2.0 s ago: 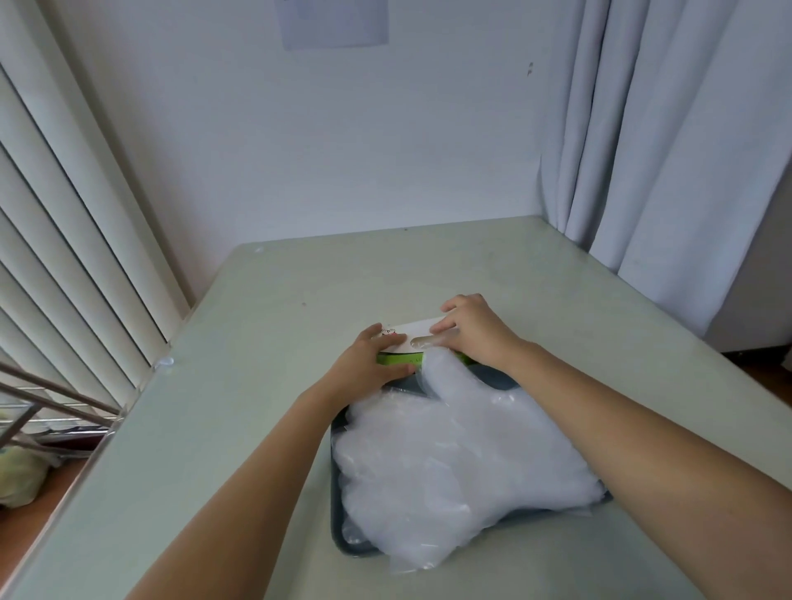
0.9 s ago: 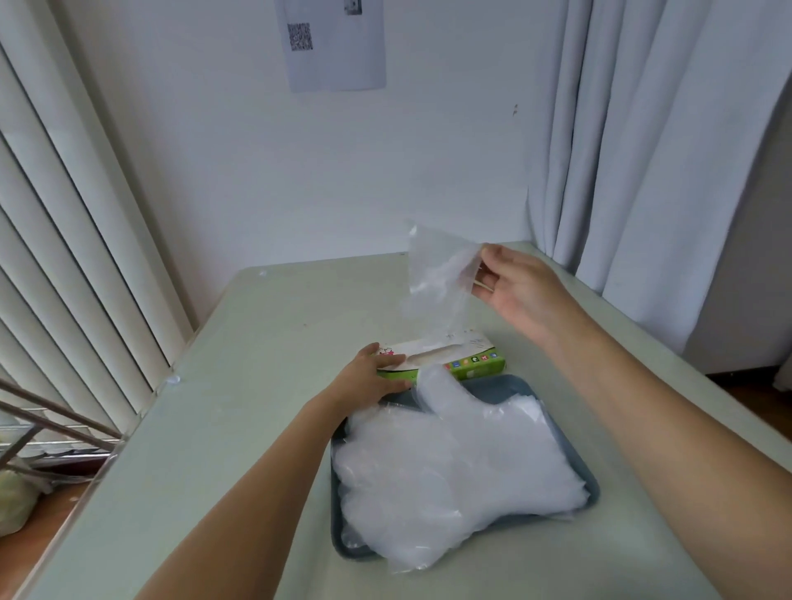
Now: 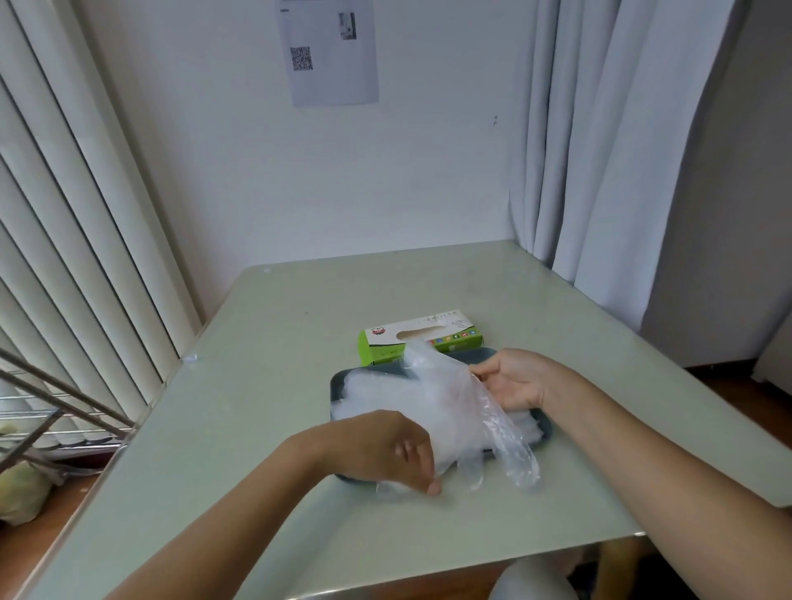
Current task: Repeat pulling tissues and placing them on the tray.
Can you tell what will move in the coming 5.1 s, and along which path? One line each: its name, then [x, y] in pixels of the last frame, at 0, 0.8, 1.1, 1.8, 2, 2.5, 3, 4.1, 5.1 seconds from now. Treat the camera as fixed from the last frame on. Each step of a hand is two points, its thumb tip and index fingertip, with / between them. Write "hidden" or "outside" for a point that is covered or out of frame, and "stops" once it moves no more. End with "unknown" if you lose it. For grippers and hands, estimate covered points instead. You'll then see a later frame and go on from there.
clear plastic glove: [468, 408] [459, 355] [430, 310] [405, 318] [415, 368] [428, 401] [437, 411] [439, 417] [443, 410]
left hand: [443, 487]/[430, 479] [441, 284]/[449, 282] [431, 229]/[426, 240] [425, 267]/[413, 275] [428, 327]/[425, 330] [427, 343]/[429, 336] [445, 385]/[450, 362] [420, 400]/[435, 376] [424, 444]/[436, 376]
right hand: [468, 376]/[452, 382] [466, 288]/[439, 288] [478, 197]/[452, 237] [467, 310]/[463, 313] [470, 366]/[470, 369] [478, 398]/[481, 396] [486, 401]/[485, 394] [449, 458]/[451, 441] [430, 498]/[409, 469]

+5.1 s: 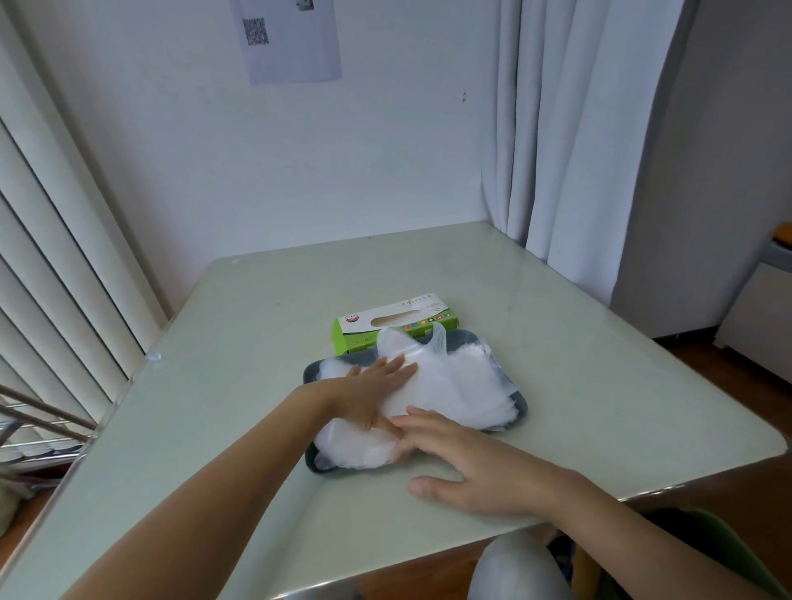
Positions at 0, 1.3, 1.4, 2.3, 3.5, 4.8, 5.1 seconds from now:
left hand: [402, 428]/[412, 360] [361, 382]/[363, 356] [353, 341]/[350, 339] [419, 413]/[414, 349] [426, 446]/[433, 376] [409, 463]/[419, 426] [369, 477]/[366, 454]
right hand: [406, 483]/[385, 456] [441, 356]/[453, 345] [443, 306]/[463, 310] [466, 379]/[437, 367] [477, 399]/[468, 398] [457, 395]/[485, 407] [465, 375]/[498, 413]

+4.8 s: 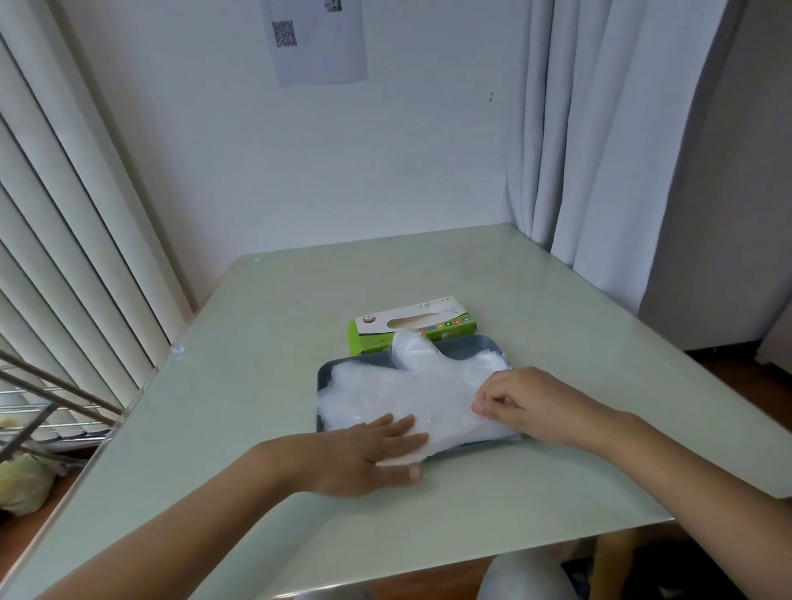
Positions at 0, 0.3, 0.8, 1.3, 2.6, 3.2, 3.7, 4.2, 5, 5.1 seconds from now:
clear plastic glove: hidden hidden hidden hidden hidden hidden hidden [407, 317] [451, 255] [446, 255]
left hand: [420, 472]/[432, 434] [378, 485]/[377, 460] [413, 366]/[418, 369] [450, 433]/[438, 368] [387, 339]/[385, 323] [386, 339]/[382, 331] [385, 339]/[381, 332] [386, 339]/[384, 328] [435, 261]/[426, 249] [428, 266]/[426, 265]
right hand: [472, 404]/[501, 418] [482, 384]/[515, 425] [474, 434]/[509, 420] [463, 336]/[472, 348] [434, 317]/[436, 315] [420, 314]/[433, 307] [419, 311]/[422, 309] [423, 308]/[428, 310] [471, 227]/[448, 221] [477, 235]/[452, 222]

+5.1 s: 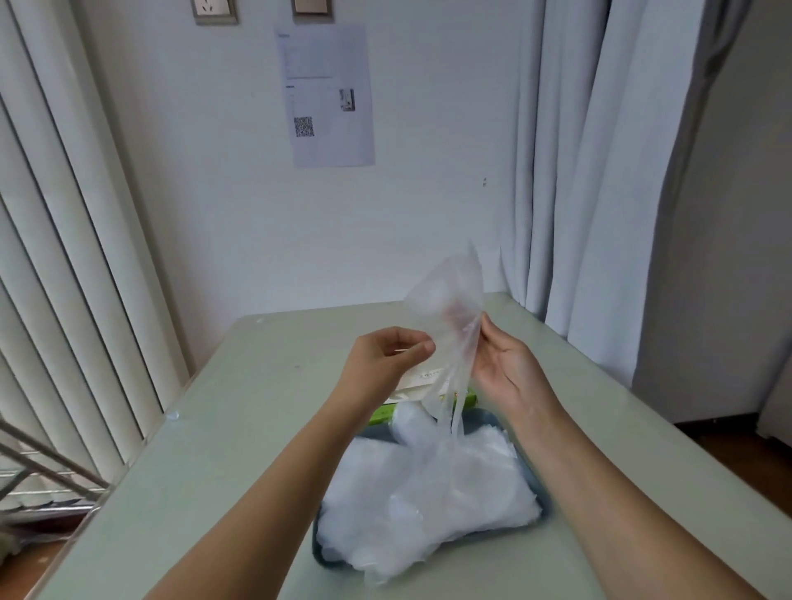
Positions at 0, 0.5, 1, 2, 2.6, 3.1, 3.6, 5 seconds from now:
clear plastic glove: [448, 334] [460, 379] [364, 395] [428, 466] [427, 465] [421, 481] [437, 482] [436, 484]
left hand: [432, 345]/[429, 344] [450, 373]/[452, 364] [357, 351]/[355, 357] [446, 514]/[453, 515] [455, 560]/[413, 533] [395, 475]/[384, 490] [434, 476]/[434, 452] [432, 533]/[417, 456]
right hand: [477, 316]/[454, 303] [487, 329]/[455, 315] [453, 343]/[414, 351] [462, 450]/[448, 457] [464, 443]/[446, 459] [471, 459]/[465, 466] [473, 459]/[462, 480] [504, 425]/[514, 437]

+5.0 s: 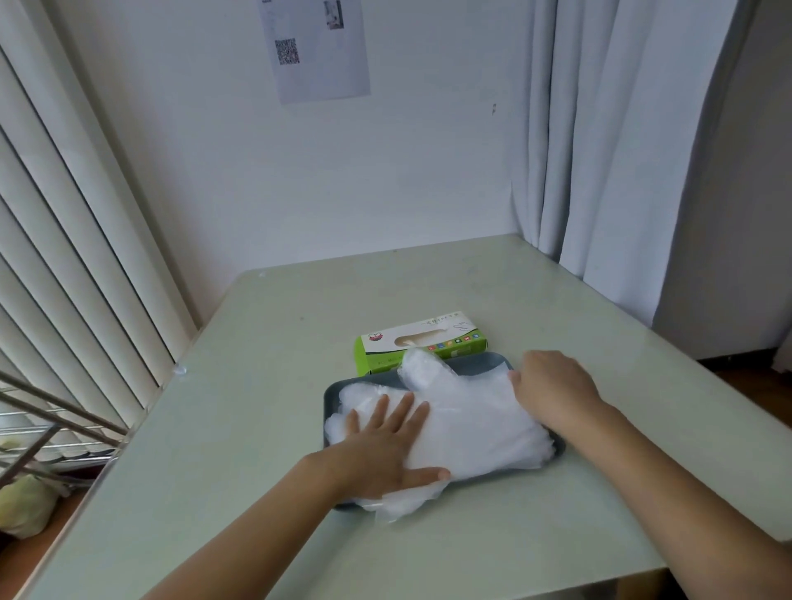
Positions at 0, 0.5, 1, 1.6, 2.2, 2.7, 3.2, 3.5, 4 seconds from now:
clear plastic glove: [445, 427] [423, 430] [431, 436] stops
clear plastic glove: hidden hidden hidden hidden hidden hidden [415, 339] [424, 330] [434, 290]
left hand: [442, 473]/[426, 401] [423, 472]/[404, 398] [396, 476]/[363, 406] [446, 407]/[448, 372] [413, 369]/[382, 333] [408, 362]/[403, 345] [405, 365]/[395, 352] stops
right hand: [516, 367]/[526, 378] [430, 432]/[441, 384] [473, 436]/[486, 378] [478, 389]/[473, 358] [406, 341]/[432, 341] [431, 341]/[430, 342] [422, 327]/[427, 333] [432, 316]/[434, 320] [457, 277]/[453, 280]

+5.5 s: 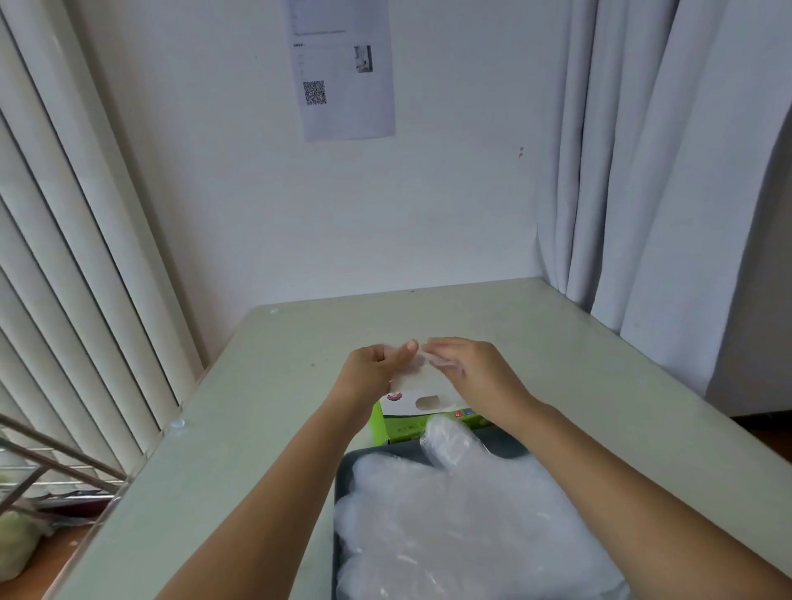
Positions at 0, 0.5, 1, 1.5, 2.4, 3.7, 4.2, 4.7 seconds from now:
clear plastic glove: [421, 369] [484, 345] [493, 337] [477, 375] [463, 532] [461, 530] [449, 539] [449, 539]
clear plastic glove: hidden [377, 362] hidden hidden [402, 402] [402, 402] [402, 402] [379, 402]
left hand: [417, 344]/[417, 364] [429, 369]/[421, 332] [454, 377]/[418, 341] [447, 412]/[449, 429] [382, 496]/[360, 489] [491, 586]/[436, 470] [409, 504]/[382, 461] [366, 408]/[350, 429]
right hand: [431, 359]/[420, 344] [501, 324]/[494, 325] [528, 281]/[493, 283] [525, 313]/[488, 316] [552, 504]/[571, 511] [427, 475]/[423, 434] [440, 431]/[443, 414] [409, 429]/[393, 393]

